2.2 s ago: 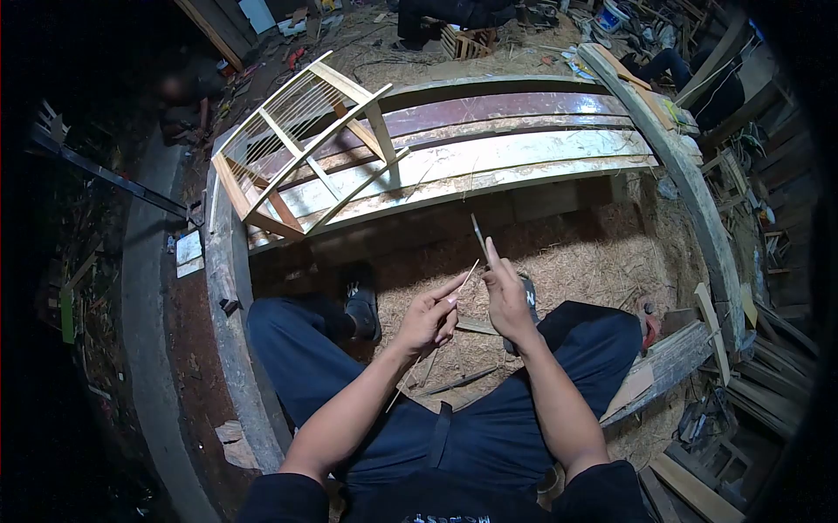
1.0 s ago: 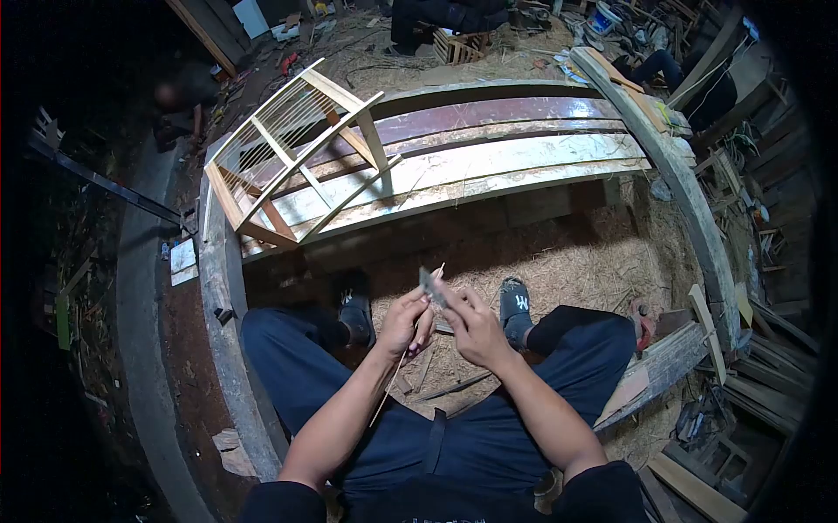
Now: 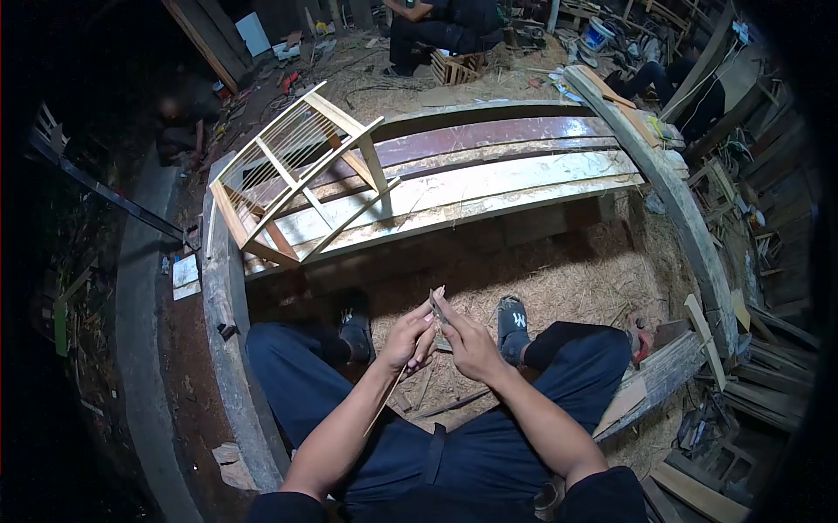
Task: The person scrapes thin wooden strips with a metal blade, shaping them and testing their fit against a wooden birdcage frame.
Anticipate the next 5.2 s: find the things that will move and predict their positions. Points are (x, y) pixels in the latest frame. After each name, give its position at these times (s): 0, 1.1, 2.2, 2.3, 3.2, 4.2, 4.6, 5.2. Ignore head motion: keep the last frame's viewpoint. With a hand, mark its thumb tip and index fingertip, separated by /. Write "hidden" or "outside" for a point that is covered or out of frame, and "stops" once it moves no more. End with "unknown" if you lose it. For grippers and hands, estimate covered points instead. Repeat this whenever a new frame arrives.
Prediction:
thin wooden strip: (399, 365) (409, 366) (410, 365) (410, 367) (412, 372) (426, 358) (426, 359) (437, 323)
metal knife with dark handle: (448, 327) (455, 325) (451, 324) (450, 325) (479, 330) (503, 309) (500, 311) (487, 313)
left hand: (431, 314)/(442, 291) (433, 316)/(441, 293) (434, 315)/(442, 294) (435, 316)/(443, 296) (444, 320)/(457, 305) (452, 329)/(463, 314) (454, 330)/(463, 315) (440, 321)/(449, 302)
right hand: (446, 327)/(440, 295) (453, 314)/(447, 282) (453, 321)/(445, 290) (451, 321)/(445, 290) (457, 308)/(461, 297) (496, 281)/(505, 278) (488, 285)/(501, 281) (473, 299)/(479, 266)

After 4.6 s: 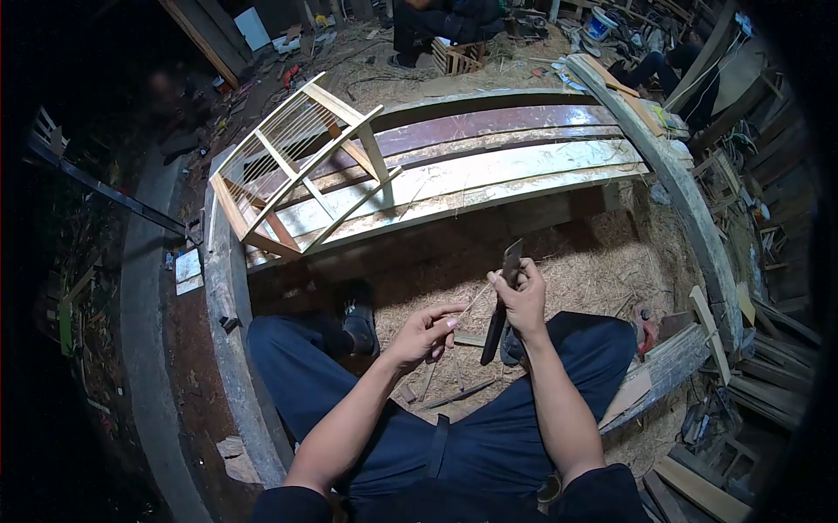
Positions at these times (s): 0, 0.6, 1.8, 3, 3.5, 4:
thin wooden strip: (428, 349) (439, 313) (430, 319) (430, 327) (442, 321) (437, 311)
metal knife with dark handle: (503, 301) (490, 302) (458, 326) (470, 318) (488, 318) (467, 319)
left hand: (456, 320)/(466, 305) (442, 311)/(452, 292) (432, 307)/(444, 288) (438, 316)/(449, 295) (449, 319)/(461, 301) (437, 310)/(448, 290)
right hand: (491, 274)/(504, 270) (476, 288)/(481, 254) (450, 321)/(441, 291) (455, 304)/(451, 275) (474, 288)/(472, 265) (456, 312)/(449, 283)

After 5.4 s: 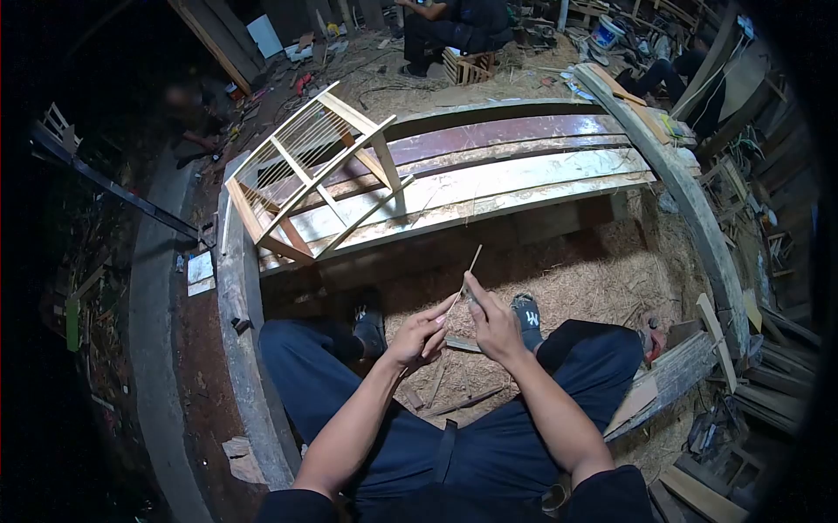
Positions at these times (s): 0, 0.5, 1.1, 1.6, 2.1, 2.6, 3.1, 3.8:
thin wooden strip: (441, 323) (440, 323) (440, 321) (448, 327) (449, 320) (444, 314) (457, 317) (448, 305)
metal knife with dark handle: (484, 323) (482, 324) (475, 328) (513, 313) (495, 316) (479, 328) (506, 317) (475, 331)
right hand: (474, 308)/(467, 275) (469, 311)/(464, 278) (469, 316)/(463, 284) (526, 273)/(506, 254) (479, 301)/(479, 269) (468, 317)/(460, 287) (489, 292)/(494, 256) (464, 322)/(455, 293)

